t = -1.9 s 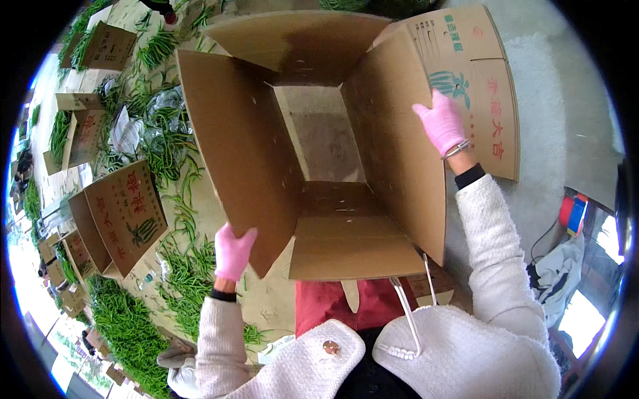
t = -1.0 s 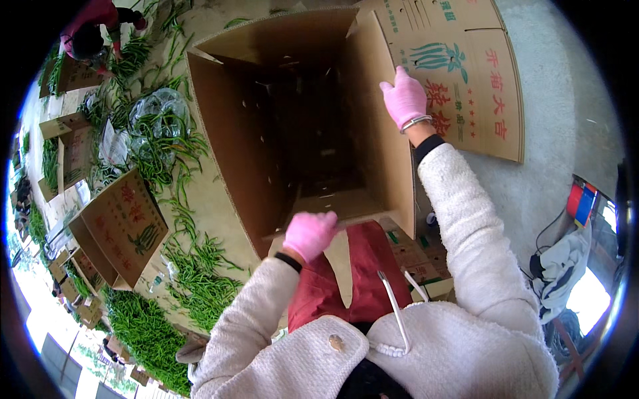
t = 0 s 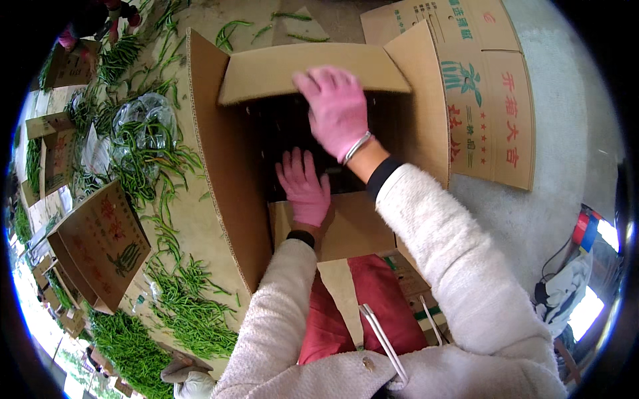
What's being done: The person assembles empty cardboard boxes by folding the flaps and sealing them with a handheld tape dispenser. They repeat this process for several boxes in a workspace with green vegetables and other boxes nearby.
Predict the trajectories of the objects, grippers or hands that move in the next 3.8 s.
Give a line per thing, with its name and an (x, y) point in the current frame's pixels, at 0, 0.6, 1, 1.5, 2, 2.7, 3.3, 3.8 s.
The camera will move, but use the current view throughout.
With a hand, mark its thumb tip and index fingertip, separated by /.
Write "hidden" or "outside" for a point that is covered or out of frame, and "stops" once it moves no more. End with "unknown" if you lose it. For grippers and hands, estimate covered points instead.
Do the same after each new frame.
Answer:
brown printed cardboard box: (318, 150) (326, 153) (314, 151) (312, 138) (309, 141) (317, 144) stops
left hand: (327, 175)/(309, 151) (315, 126)/(309, 89) (274, 123)/(248, 80) (343, 137)/(312, 103) (338, 133)/(322, 94) (336, 124)/(327, 83) (323, 67)/(308, 29) (302, 62)/(293, 33)
right hand: (317, 100)/(304, 80) (444, 140)/(448, 124) (328, 158)/(348, 128) (350, 149)/(364, 123) (338, 159)/(353, 131) (350, 166)/(379, 143) (357, 236)/(346, 229) (360, 232)/(353, 232)

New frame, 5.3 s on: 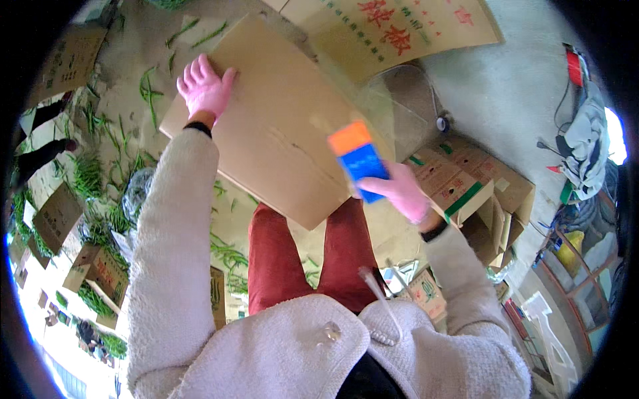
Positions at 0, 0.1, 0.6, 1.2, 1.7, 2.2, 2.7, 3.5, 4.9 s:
orange and blue tape dispenser: (359, 160) (307, 164) (289, 157) (294, 164) (301, 173) (306, 180) (304, 185) (304, 186) (284, 149)
left hand: (232, 72)/(199, 55) (233, 70)/(201, 53) (239, 102)/(229, 83) (266, 137)/(278, 138) (265, 142)/(283, 152) (263, 148)/(283, 152) (288, 174)/(305, 158) (291, 172)/(292, 167) (157, 45)/(153, 40)
right hand: (364, 179)/(361, 177) (318, 183)/(316, 180) (298, 176)/(296, 169) (302, 189)/(304, 177) (312, 201)/(310, 184) (315, 205)/(312, 187) (313, 206)/(312, 188) (313, 210)/(313, 190) (289, 176)/(297, 170)

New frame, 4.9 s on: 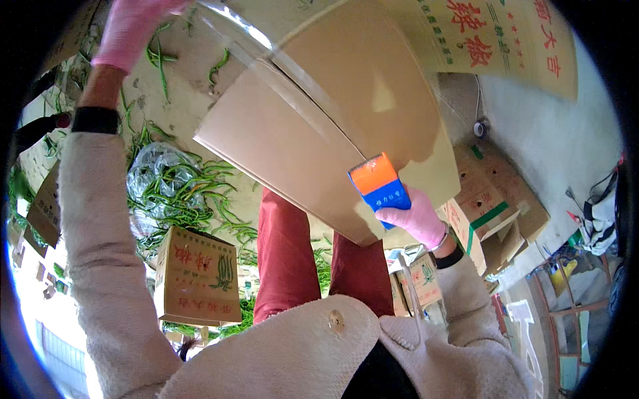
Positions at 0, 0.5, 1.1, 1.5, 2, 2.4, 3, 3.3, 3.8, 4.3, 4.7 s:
brown printed cardboard box: (329, 125) (330, 114) (329, 118) (329, 118) (342, 136) (336, 142) (332, 147) (330, 145) (330, 145) (288, 114) (342, 140)
orange and blue tape dispenser: (379, 188) (387, 192) (382, 189) (368, 183) (384, 200) (393, 211) (420, 238) (415, 229) (385, 192) (418, 212) (459, 225)
left hand: outside (273, 49)/(269, 26) (255, 27)/(261, 9) (252, 41)/(247, 17) (347, 89)/(350, 30) (393, 154)/(415, 118) (400, 171)/(419, 136) (403, 179)/(421, 146) (411, 208)/(430, 193) (354, 194)/(357, 182) (422, 234)/(428, 219)
right hand: (377, 216)/(379, 202) (379, 216)/(381, 200) (377, 213)/(381, 200) (367, 209)/(373, 195) (382, 218)/(383, 219) (392, 228)/(394, 228) (420, 253)/(421, 242) (413, 241)/(415, 232) (376, 195)/(374, 192) (412, 213)/(409, 218) (446, 238)/(462, 228)

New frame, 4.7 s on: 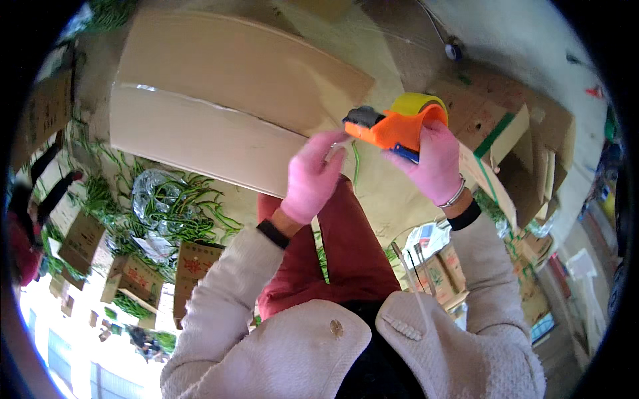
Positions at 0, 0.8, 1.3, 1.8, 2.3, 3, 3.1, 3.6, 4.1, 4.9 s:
brown printed cardboard box: (230, 108) (230, 108) (230, 108) (230, 108) (230, 108) (230, 108) (227, 83) (232, 95) (237, 101) (223, 74)
orange and blue tape dispenser: (397, 127) (189, 198) (184, 174) (178, 187) (191, 165) (194, 159) (194, 162) outside (280, 23) outside
left hand: (339, 155)/(339, 132) (182, 191)/(184, 186) (181, 195)/(179, 174) (183, 191)/(182, 183) (226, 134)/(229, 133) (128, 126)/(105, 137) (135, 97)/(104, 102) (143, 100)/(115, 96) (131, 115)/(108, 120) (185, 211)/(189, 186)
right hand: (386, 152)/(408, 130) (181, 217)/(199, 175) (178, 192)/(188, 154) (171, 204)/(183, 173) (183, 180)/(193, 147) (196, 174)/(207, 131) (195, 175)/(206, 132) outside (277, 32)/(291, 29) outside

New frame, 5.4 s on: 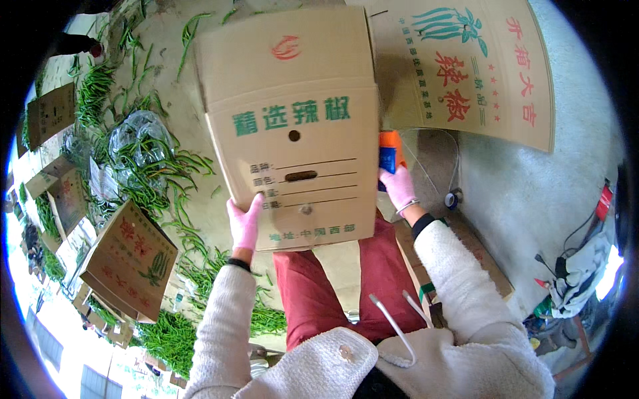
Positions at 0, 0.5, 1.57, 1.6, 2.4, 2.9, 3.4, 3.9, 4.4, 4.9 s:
brown printed cardboard box: (295, 135) (292, 130) (292, 130) (292, 130) (286, 129) (301, 130) (280, 112) (354, 61) (391, 92) (439, 73)
orange and blue tape dispenser: (390, 155) (396, 136) (224, 100) (222, 105) (228, 101) (230, 106) (289, 88) (442, 98) (400, 93) (401, 117)
left hand: (254, 196)/(244, 193) (268, 174)/(236, 135) (189, 117)/(193, 114) (195, 113)/(199, 110) (264, 96)/(257, 99) (245, 91)/(243, 89) (276, 41)/(266, 10) (262, 43)/(262, 13) (384, 25)/(358, 13) (343, 42)/(323, 27)
right hand: (379, 167)/(383, 174) (387, 157)/(392, 133) (228, 132)/(251, 125) (226, 134)/(250, 126) (222, 123)/(243, 109) (234, 122)/(261, 113) (302, 107)/(331, 104) (453, 115)/(459, 110) (407, 110)/(412, 110) (421, 138)/(427, 128)

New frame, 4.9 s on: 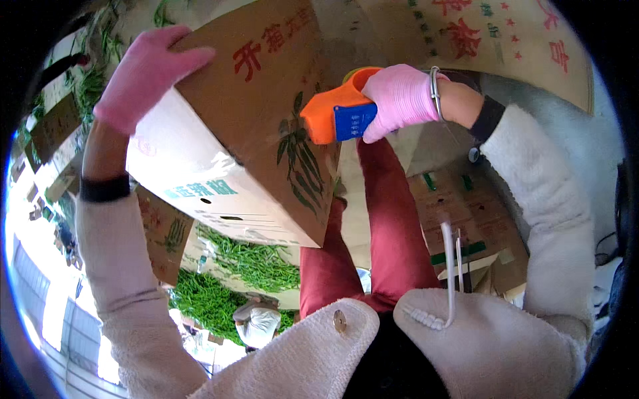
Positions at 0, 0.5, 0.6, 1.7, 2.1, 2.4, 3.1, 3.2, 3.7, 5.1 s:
brown printed cardboard box: (240, 130) (232, 248) (233, 246) (256, 238) (260, 237) (265, 241) (293, 235) (289, 241) (251, 280) (263, 297)
orange and blue tape dispenser: (341, 113) (303, 194) (317, 185) (322, 163) (333, 163) (284, 146) (239, 207) (234, 207) (244, 213) (261, 256)
left hand: (209, 56)/(195, 39) (210, 264)/(202, 252) (216, 274)/(208, 264) (250, 229)/(243, 214) (275, 197)/(271, 191) (282, 195)/(279, 194) (279, 199)/(279, 196) (264, 210)/(267, 199) (240, 264)/(245, 264) (237, 265)/(241, 270)
right hand: (370, 142)/(389, 120) (323, 205)/(332, 189) (334, 196)/(342, 179) (338, 164)/(341, 163) (344, 161)/(347, 159) (284, 138)/(286, 137) (231, 200)/(232, 201) (227, 201)/(227, 202) (235, 209)/(234, 208) (261, 254)/(256, 247)

